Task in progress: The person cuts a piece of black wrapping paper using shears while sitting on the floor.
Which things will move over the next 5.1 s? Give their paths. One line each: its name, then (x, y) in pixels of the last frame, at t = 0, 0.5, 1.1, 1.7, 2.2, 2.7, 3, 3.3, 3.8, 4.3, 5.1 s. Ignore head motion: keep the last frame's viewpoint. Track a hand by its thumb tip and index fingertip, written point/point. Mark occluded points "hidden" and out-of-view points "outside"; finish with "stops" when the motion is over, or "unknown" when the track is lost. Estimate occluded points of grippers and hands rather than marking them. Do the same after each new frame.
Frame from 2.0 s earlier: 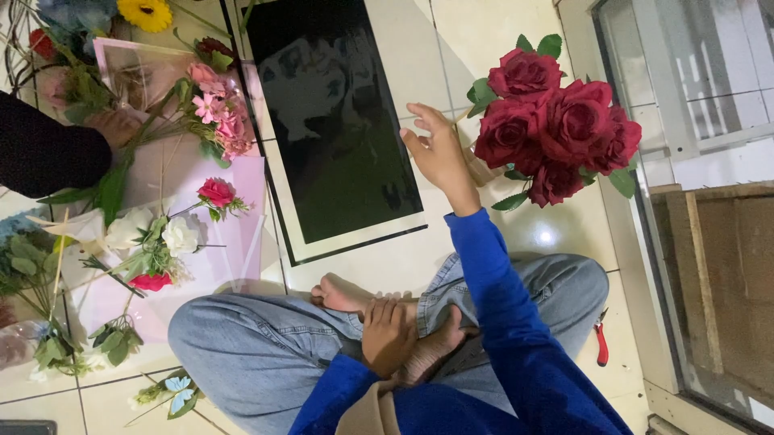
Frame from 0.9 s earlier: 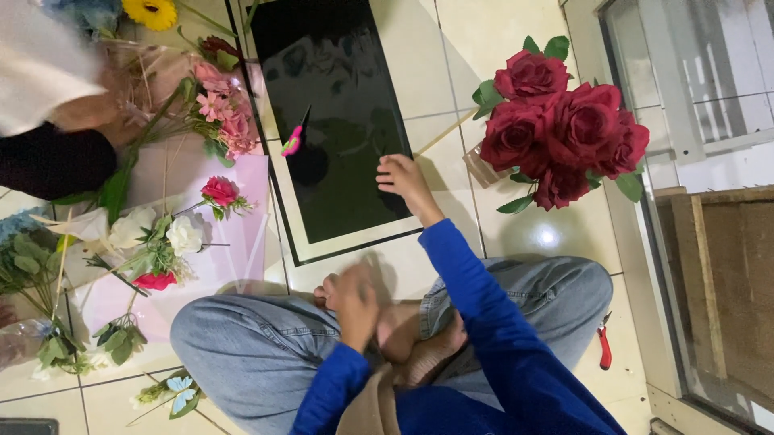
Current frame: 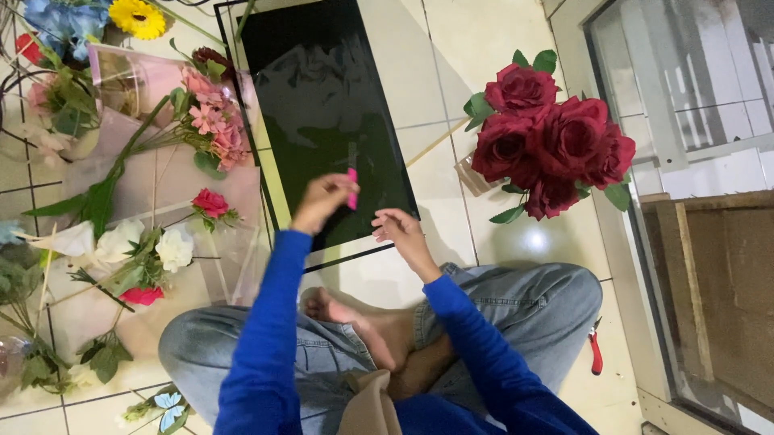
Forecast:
pink-handled scissors: (352, 182) (421, 242) (446, 264) (433, 273) (433, 273) (436, 268) stops
black wrapping paper sheet: (325, 126) (325, 126) (331, 145) stops
left hand: (348, 191)/(350, 179) (417, 254)/(405, 231) (420, 243)/(422, 229) (420, 239)/(421, 229) (418, 240)/(422, 229) (419, 242)/(423, 227) (425, 245)/(423, 227) (416, 236)/(421, 227) stops
right hand: (383, 218)/(376, 213) (416, 249)/(413, 238) (456, 261)/(431, 263) (443, 270)/(418, 274) (442, 269)/(418, 274) (446, 262)/(419, 269) (447, 263)/(421, 266) (449, 265)/(424, 267) (455, 262)/(420, 266) (454, 261)/(421, 265) (441, 263)/(442, 286)

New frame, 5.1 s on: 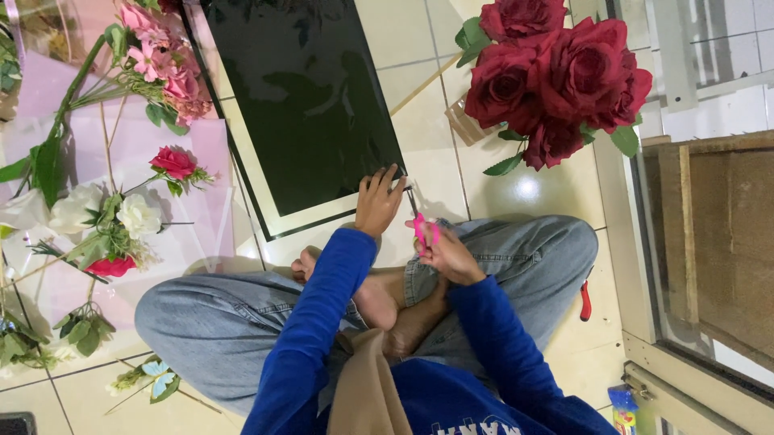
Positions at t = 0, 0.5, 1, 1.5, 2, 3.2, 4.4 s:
pink-handled scissors: (420, 222) (422, 217) (420, 214) (419, 216) (437, 222) (428, 219) (426, 218)
right hand: (423, 219)/(424, 242) (441, 215)/(408, 215) (438, 213)/(406, 207) (433, 214)/(405, 208) (426, 239)/(441, 215) stops

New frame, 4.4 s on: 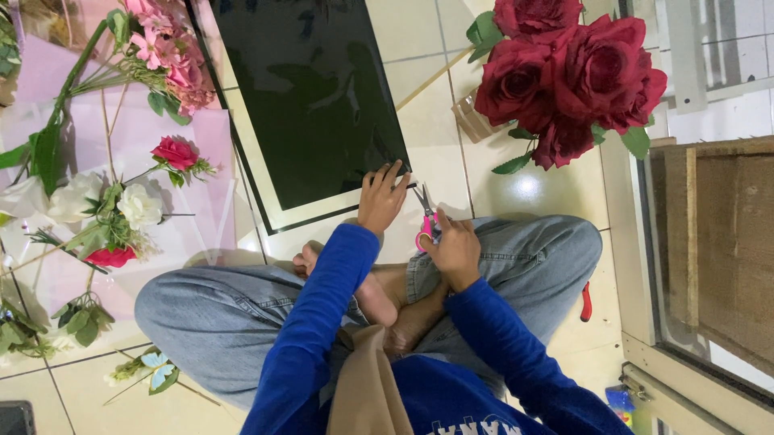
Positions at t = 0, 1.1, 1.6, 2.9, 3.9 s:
left hand: (404, 184)/(409, 175) (405, 186)/(409, 177) (404, 187)/(413, 179) (404, 182)/(402, 155) (414, 187)/(407, 156)
right hand: (423, 239)/(440, 211) (422, 235)/(439, 209) (422, 231)/(440, 206) (416, 226)/(429, 199) (418, 225)/(429, 196)

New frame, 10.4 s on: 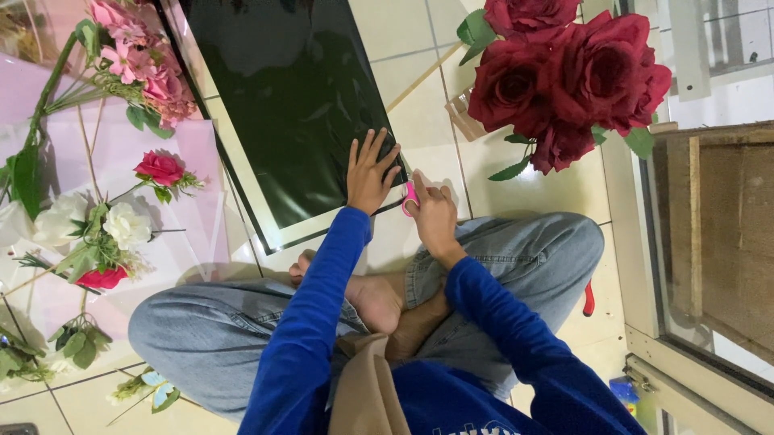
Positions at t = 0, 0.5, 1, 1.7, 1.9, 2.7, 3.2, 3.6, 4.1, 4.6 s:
pink-handled scissors: (410, 191) (409, 189) (409, 187) (411, 194) (411, 195) (409, 191) (408, 190) (410, 188) (418, 191) (433, 191)
left hand: (401, 166)/(401, 146) (400, 168)/(395, 141) (401, 167)/(397, 135) (404, 180)/(401, 149) (405, 180)/(402, 150) (404, 180)/(401, 150) (403, 181)/(399, 150) (403, 181)/(399, 150) (416, 218)/(406, 176) (386, 184)/(382, 183)
right hand: (409, 201)/(417, 175) (408, 200)/(415, 175) (408, 198)/(415, 172) (410, 207)/(418, 181) (411, 206)/(417, 181) (409, 202)/(415, 176) (407, 200)/(414, 173) (409, 201)/(415, 174) (419, 209)/(424, 181) (430, 206)/(430, 180)

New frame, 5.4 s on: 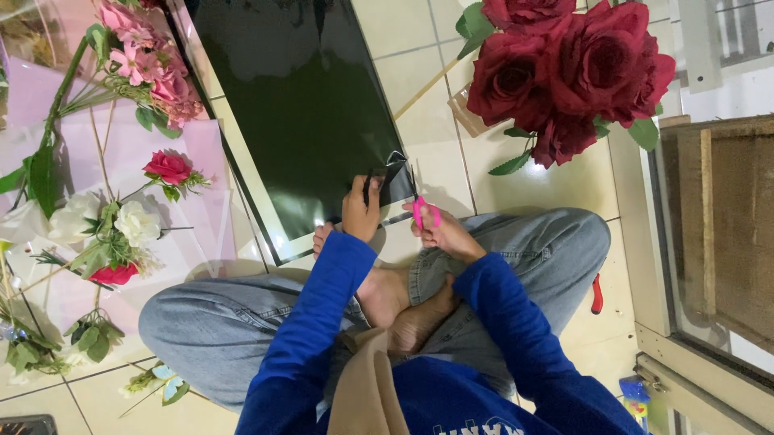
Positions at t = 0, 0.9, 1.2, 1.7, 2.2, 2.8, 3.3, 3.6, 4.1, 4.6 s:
pink-handled scissors: (418, 204) (416, 193) (419, 185) (414, 181) (414, 180) (414, 180) (414, 179) (412, 178) (414, 186) (414, 189)
left hand: (370, 180)/(375, 187) (369, 182)/(372, 188) (362, 172)/(375, 178) (397, 159)/(393, 129) (399, 160)/(394, 129) (399, 160)/(395, 129) (399, 161)/(394, 130) (399, 161)/(394, 130) (403, 167)/(399, 137) (405, 173)/(400, 142)
right hand: (423, 202)/(410, 211) (412, 207)/(430, 179) (409, 200)/(426, 168) (408, 199)/(423, 168) (413, 195)/(421, 165) (408, 197)/(421, 168) (408, 198)/(420, 164) (409, 199)/(419, 162) (408, 203)/(422, 168) (406, 206)/(424, 175)

